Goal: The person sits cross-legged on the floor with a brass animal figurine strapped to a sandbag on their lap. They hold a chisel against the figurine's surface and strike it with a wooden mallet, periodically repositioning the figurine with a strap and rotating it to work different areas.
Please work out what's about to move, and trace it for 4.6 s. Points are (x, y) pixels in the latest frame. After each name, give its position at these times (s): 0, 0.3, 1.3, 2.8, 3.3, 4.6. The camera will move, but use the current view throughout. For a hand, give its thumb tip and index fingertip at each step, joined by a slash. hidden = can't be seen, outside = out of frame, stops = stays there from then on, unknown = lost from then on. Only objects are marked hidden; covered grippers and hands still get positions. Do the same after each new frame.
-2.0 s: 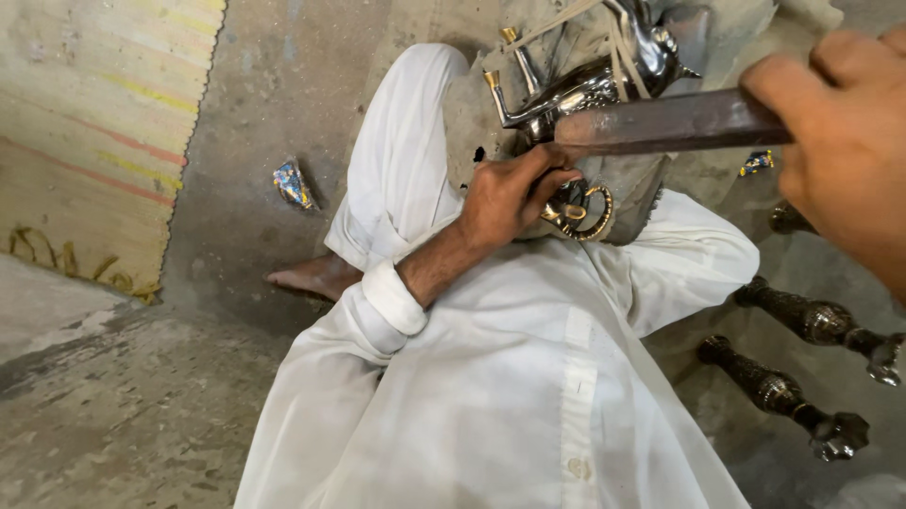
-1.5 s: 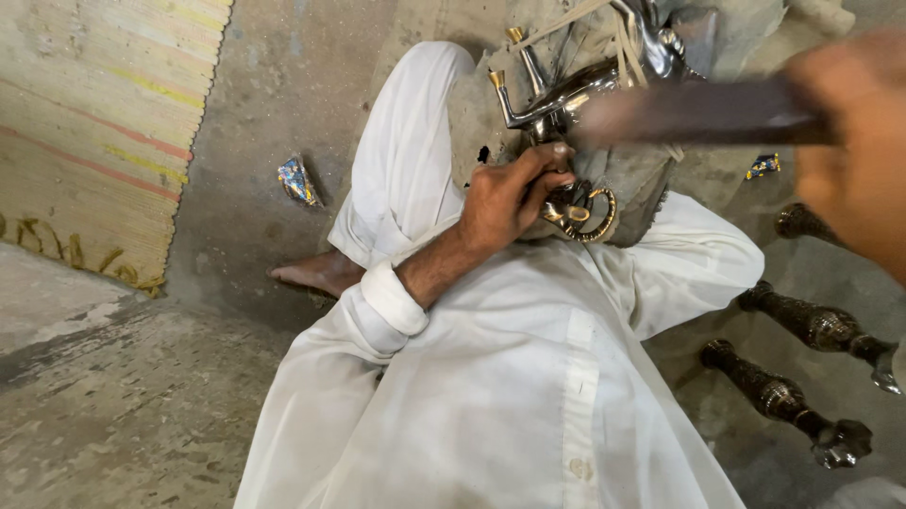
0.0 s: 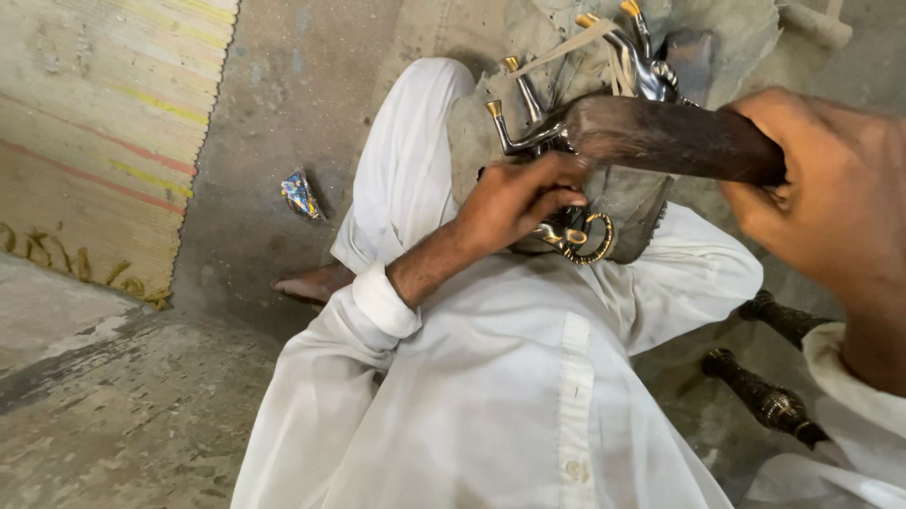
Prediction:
dark brass horned animal figurine: (569, 133) (569, 133) (569, 133) (581, 126) (580, 136) (601, 207)
dark wooden mallet bar: (715, 144) (748, 177) (690, 317) stops
beige cord strap: (612, 49) (612, 49) (600, 75) (595, 145) (590, 150) (597, 211)
left hand: (576, 202)/(576, 170) (567, 209)/(580, 172) (513, 32)/(520, 31) (565, 56)/(565, 55) (561, 61)/(532, 59) (545, 177)/(512, 181)
right hand: (727, 164)/(739, 131) (762, 192)/(778, 167) (635, 191)/(658, 167) (667, 154)/(655, 153) (655, 142)/(655, 147) (671, 209)/(655, 209)

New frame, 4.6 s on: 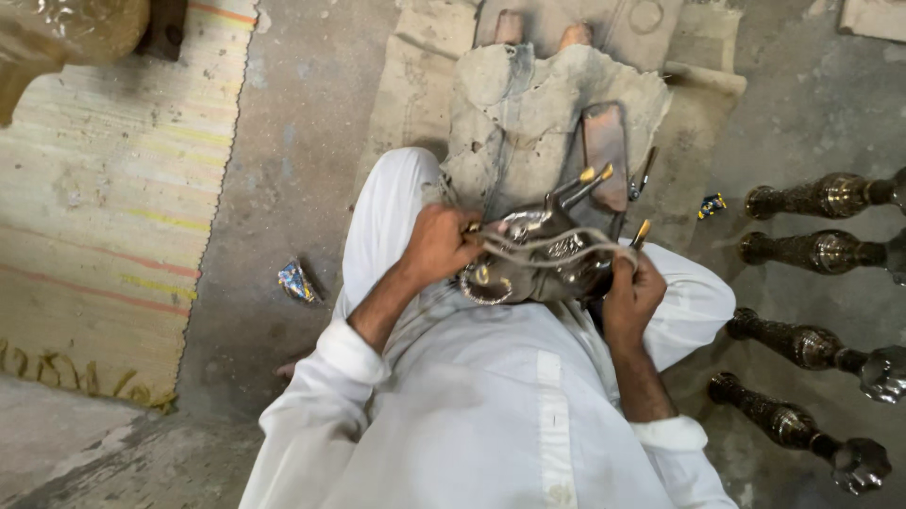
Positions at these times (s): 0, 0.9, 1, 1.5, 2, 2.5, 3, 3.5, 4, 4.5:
dark brass horned animal figurine: (545, 247) (525, 238) (526, 234) (523, 218) (542, 226) (545, 226) (557, 232) (567, 203) (603, 179) (591, 192)
beige cord strap: (549, 254) (513, 246) (507, 266) (508, 254) (529, 264) (531, 263) (531, 268) (532, 244) (571, 224) (562, 237)
rectangular sharpening stone: (604, 153) (604, 153) (604, 153) (604, 153) (689, 182) (684, 225) stops
left hand: (502, 231)/(475, 239) (453, 234)/(449, 239) (450, 226)/(447, 231) (453, 204)/(446, 222) (480, 223)/(466, 236) (489, 223)/(461, 241) (498, 226)/(463, 240) (498, 204)/(469, 231) (532, 192)/(499, 219) (524, 203)/(486, 219)
right hand: (621, 248)/(608, 250) (577, 257)/(590, 241) (537, 294)/(603, 230) (607, 189)/(644, 156) (678, 179)/(696, 158) (656, 224)/(698, 230) (541, 292)/(639, 254) (510, 266)/(613, 227) (565, 243)/(673, 183) (605, 246)/(663, 207)

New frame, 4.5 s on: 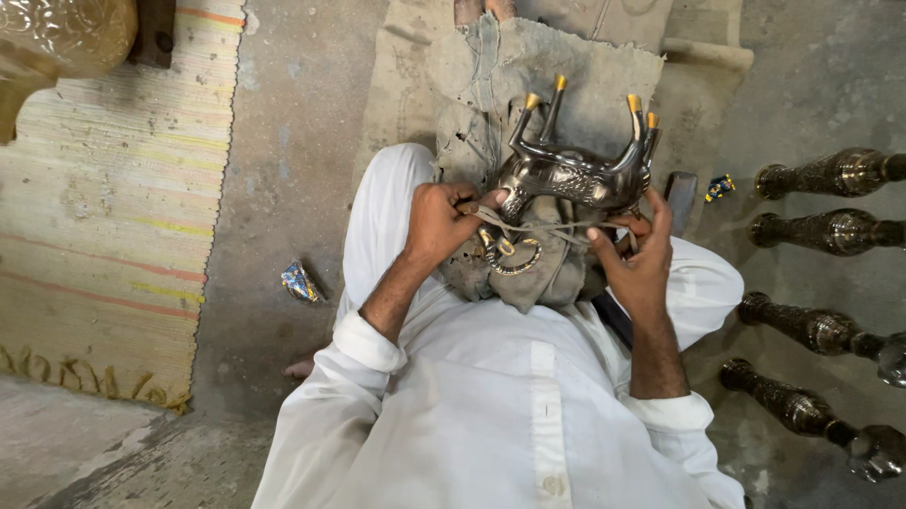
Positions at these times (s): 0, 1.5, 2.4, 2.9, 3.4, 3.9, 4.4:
dark brass horned animal figurine: (569, 177) (562, 183) (535, 186) (523, 179) (526, 178) (523, 183) (517, 182)
beige cord strap: (545, 226) (472, 179) (506, 206) (509, 206) (507, 206) (490, 197) (491, 233)
left hand: (503, 196)/(468, 216) (350, 121)/(345, 111) (443, 69)/(460, 107) (454, 77)/(458, 80) (462, 63)/(462, 71) (433, 189)/(421, 154) (440, 249)/(430, 212)
right hand: (591, 230)/(645, 183) (600, 199)/(618, 168) (563, 215)/(601, 165) (583, 193)/(594, 162) (584, 195)/(596, 167) (573, 215)/(596, 174) (569, 206)/(591, 174)

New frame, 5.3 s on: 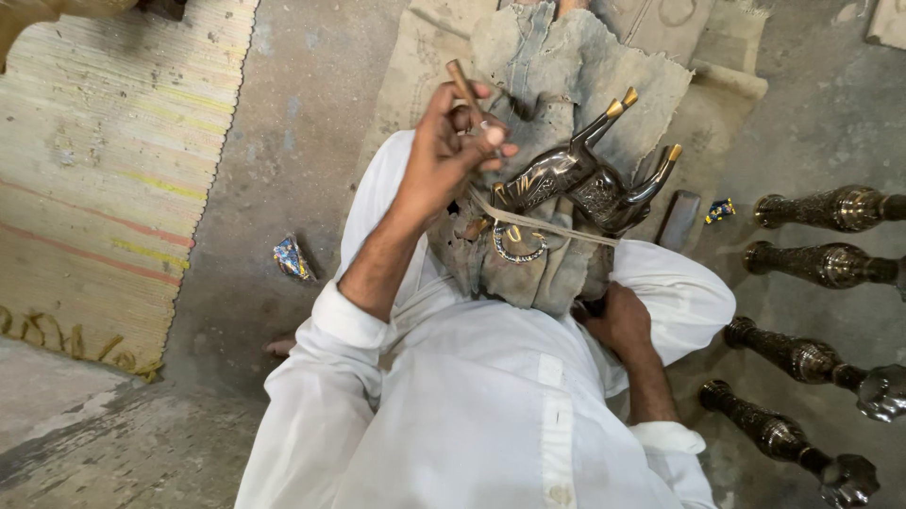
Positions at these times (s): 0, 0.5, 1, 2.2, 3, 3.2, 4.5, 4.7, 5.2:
dark wooden mallet bar: (595, 308) (695, 308) (798, 119) (764, 89) (868, 151) (855, 176) (765, 136) (838, 116) (758, 171)
small chisel with brown handle: (474, 106) (566, 112) (582, 122) (582, 125) (632, 155) (633, 161) (606, 143) (604, 143) (599, 154)
left hand: (490, 138)/(483, 98) (574, 151)/(571, 117) (581, 157)/(573, 124) (590, 161)/(571, 137) (608, 168)/(625, 149) (615, 175)/(627, 152) (606, 164)/(599, 139) (601, 168)/(592, 146) (603, 170)/(600, 160)
right hand: (565, 305)/(596, 284) (663, 302)/(664, 291) (740, 153)/(775, 121) (745, 126)/(756, 80) (834, 199)/(837, 186) (828, 223)/(839, 201) (817, 168)/(811, 128) (824, 173)/(811, 128) (810, 180)/(818, 145)

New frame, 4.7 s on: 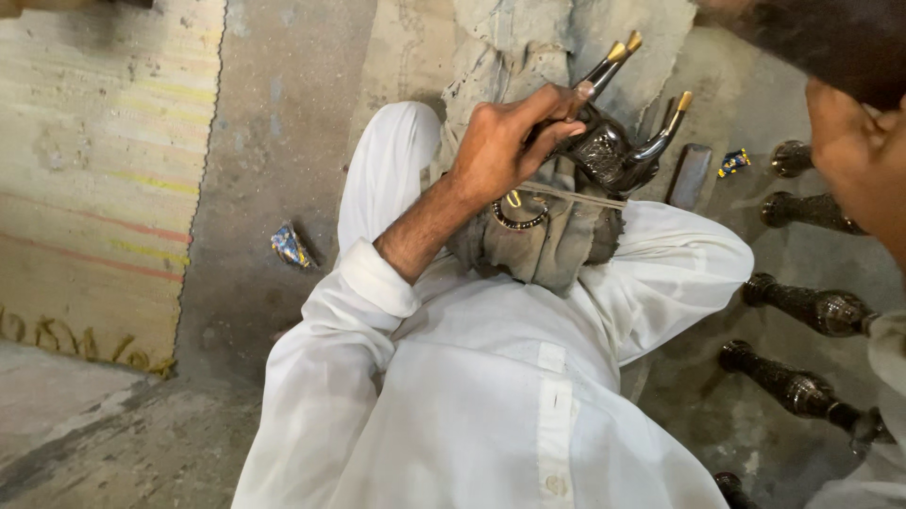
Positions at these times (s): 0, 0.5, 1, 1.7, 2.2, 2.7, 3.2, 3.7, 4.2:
dark wooden mallet bar: (835, 40) (743, 114) (797, 154) (789, 162) (798, 91) (753, 137) (777, 185) (817, 219) (754, 200)
small chisel with brown handle: (578, 99) (574, 112) (608, 128) (595, 119) (589, 110) (586, 123) (637, 144) (629, 124) (647, 125)
left hand: (576, 128)/(565, 104) (580, 130)/(575, 119) (571, 140)/(604, 114) (584, 141)/(591, 106) (585, 133)/(586, 102) (587, 136)/(586, 121) (610, 133)/(630, 125) (604, 137)/(616, 112) (613, 137)/(629, 110)
right hand: (825, 112)/(807, 59) (808, 121)/(814, 78) (815, 186)/(820, 166) (753, 191)/(792, 161) (809, 154)/(802, 104) (814, 158)/(809, 121) (766, 205)/(799, 172) (754, 216)/(811, 205) (727, 222)/(760, 207)

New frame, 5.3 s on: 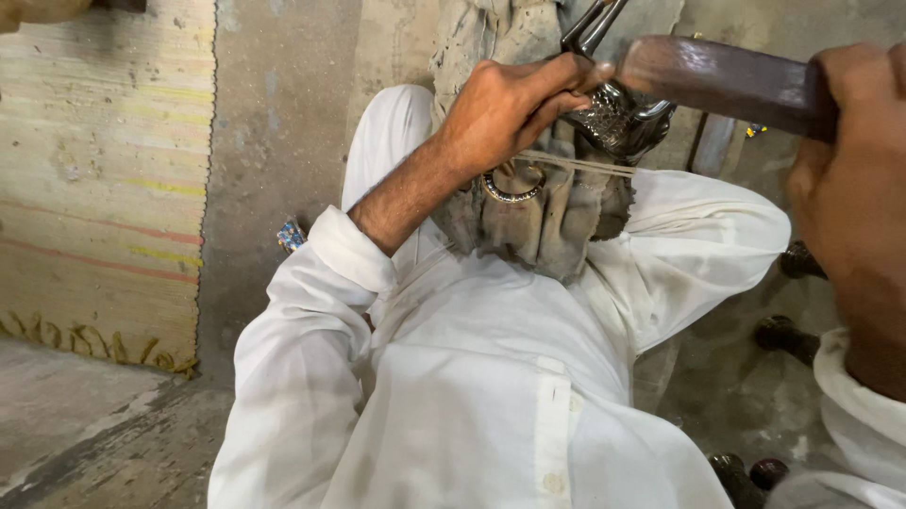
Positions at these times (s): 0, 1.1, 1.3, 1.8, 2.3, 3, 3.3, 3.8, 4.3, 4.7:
dark brass horned animal figurine: (602, 116) (602, 116) (602, 116) (602, 116) (589, 91) (547, 78) (560, 90) stops
dark wooden mallet bar: (764, 88) (851, 172) (824, 204) (734, 125) (730, 76) (703, 33) (739, 44) outside outside outside
small chisel with brown handle: (592, 78) (653, 114) (652, 125) (505, 15) (500, 18) outside outside (501, 26) (544, 1) (572, 4)
left hand: (586, 105)/(589, 74) (615, 107)/(645, 90) (616, 117)/(645, 103) (538, 52)/(529, 29) (522, 39)/(524, 16) (468, 27)/outside (533, 34)/outside (532, 52)/(501, 42) (560, 44)/(536, 4) (575, 52)/(562, 6)
right hand: (823, 138)/(828, 87) (773, 165)/(814, 155) (753, 179)/(790, 170) (679, 137)/(699, 116) (670, 80)/(684, 89) (655, 48)/(664, 54) (689, 65)/(694, 64) outside outside outside

